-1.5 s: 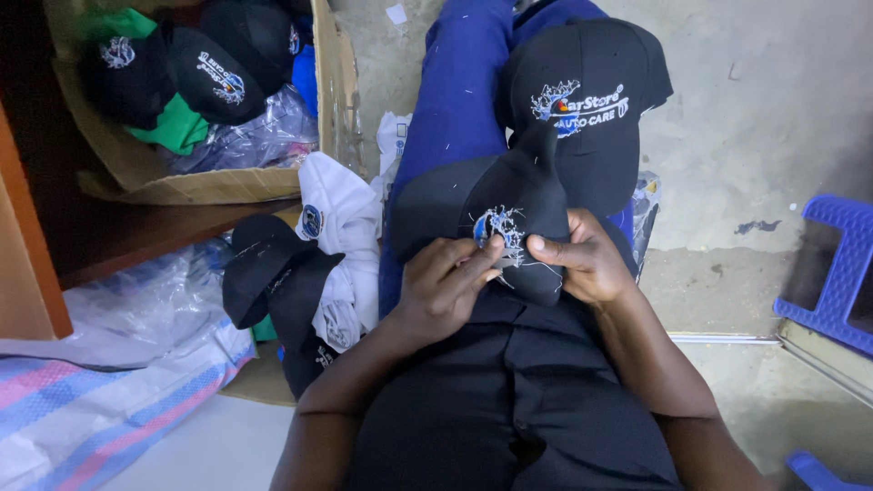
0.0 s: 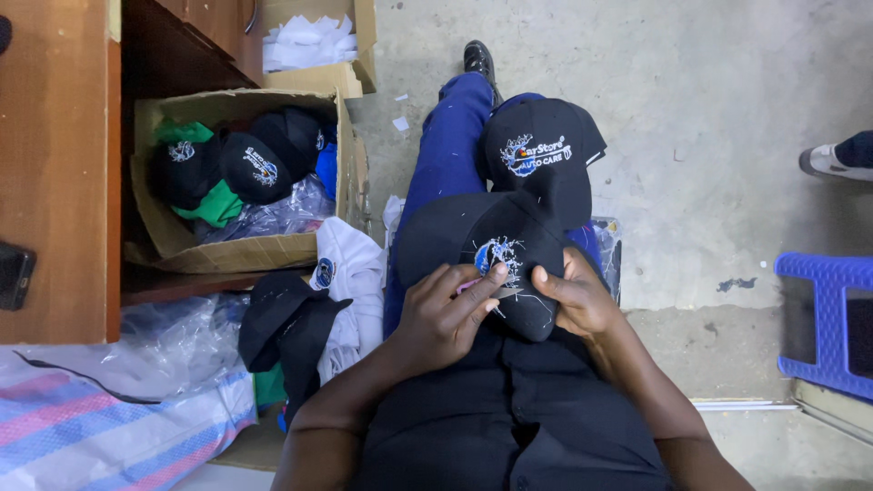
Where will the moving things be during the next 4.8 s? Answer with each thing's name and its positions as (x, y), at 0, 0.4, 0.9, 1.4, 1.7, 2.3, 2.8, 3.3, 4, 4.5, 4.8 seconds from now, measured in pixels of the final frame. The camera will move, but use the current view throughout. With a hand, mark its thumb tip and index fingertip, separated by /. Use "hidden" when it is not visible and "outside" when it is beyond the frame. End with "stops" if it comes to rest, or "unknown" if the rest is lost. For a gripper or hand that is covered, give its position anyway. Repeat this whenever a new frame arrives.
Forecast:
left hand: (495, 304)/(509, 275) (494, 301)/(507, 280) (488, 304)/(503, 286) (492, 316)/(502, 287) (490, 313)/(502, 281) (486, 319)/(500, 287) (492, 318)/(504, 293) (487, 315)/(494, 286) (487, 318)/(493, 285) (487, 312)/(491, 283) (493, 312)/(497, 285)
right hand: (528, 270)/(513, 273) (528, 272)/(512, 271) (529, 289)/(519, 285) (531, 287)/(519, 283) (530, 289)/(517, 281) (531, 288)/(510, 277) (534, 293)/(515, 290) (533, 289)/(520, 286) (532, 295)/(519, 285) (530, 302)/(520, 282) (522, 299)/(517, 261)

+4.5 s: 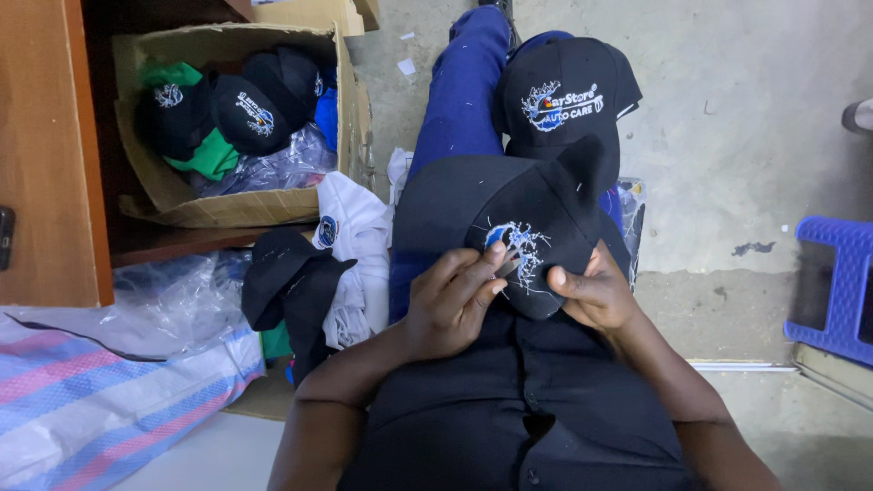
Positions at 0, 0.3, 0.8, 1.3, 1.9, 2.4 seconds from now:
right hand: (549, 276)/(539, 254) (541, 272)/(538, 231) stops

